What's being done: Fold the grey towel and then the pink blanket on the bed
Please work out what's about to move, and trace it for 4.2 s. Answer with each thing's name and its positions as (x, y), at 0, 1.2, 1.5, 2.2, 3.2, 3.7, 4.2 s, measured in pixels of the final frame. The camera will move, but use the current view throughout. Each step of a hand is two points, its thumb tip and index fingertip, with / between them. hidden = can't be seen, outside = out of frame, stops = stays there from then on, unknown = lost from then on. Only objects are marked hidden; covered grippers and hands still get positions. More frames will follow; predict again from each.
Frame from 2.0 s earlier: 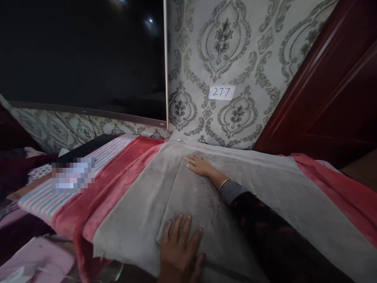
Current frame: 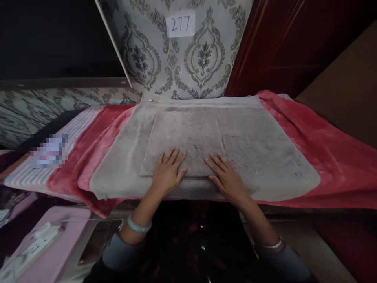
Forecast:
small folded grey towel: (186, 143) (187, 144) (186, 145) (186, 143) (187, 145) (185, 149) (182, 151)
left hand: (184, 167)/(184, 153) (152, 165)/(150, 155) (151, 164)/(150, 155) (147, 166)/(145, 156) (159, 172)/(171, 165) (160, 174)/(164, 164) (146, 140)/(148, 139)
right hand: (209, 174)/(204, 159) (219, 167)/(222, 166) (207, 163)/(209, 160) (203, 165)/(203, 163) (216, 168)/(218, 161) (221, 142)/(219, 140) (213, 135)/(208, 134)

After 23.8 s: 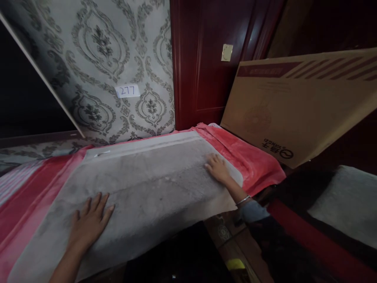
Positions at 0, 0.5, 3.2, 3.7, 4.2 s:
right hand: (207, 165)/(207, 157) (209, 157)/(211, 152) (224, 164)/(220, 161) (226, 161)/(220, 157) (226, 162)/(222, 158)

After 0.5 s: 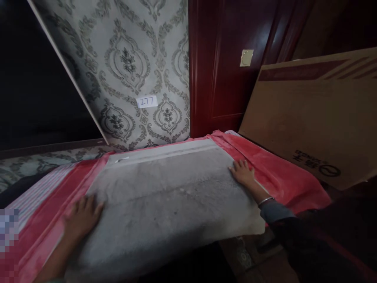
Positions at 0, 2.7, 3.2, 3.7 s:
large grey towel: (168, 195) (166, 201) (159, 195) (163, 200)
right hand: (228, 167)/(230, 161) (247, 177)/(241, 173) (248, 173)/(241, 168) (249, 175)/(244, 170)

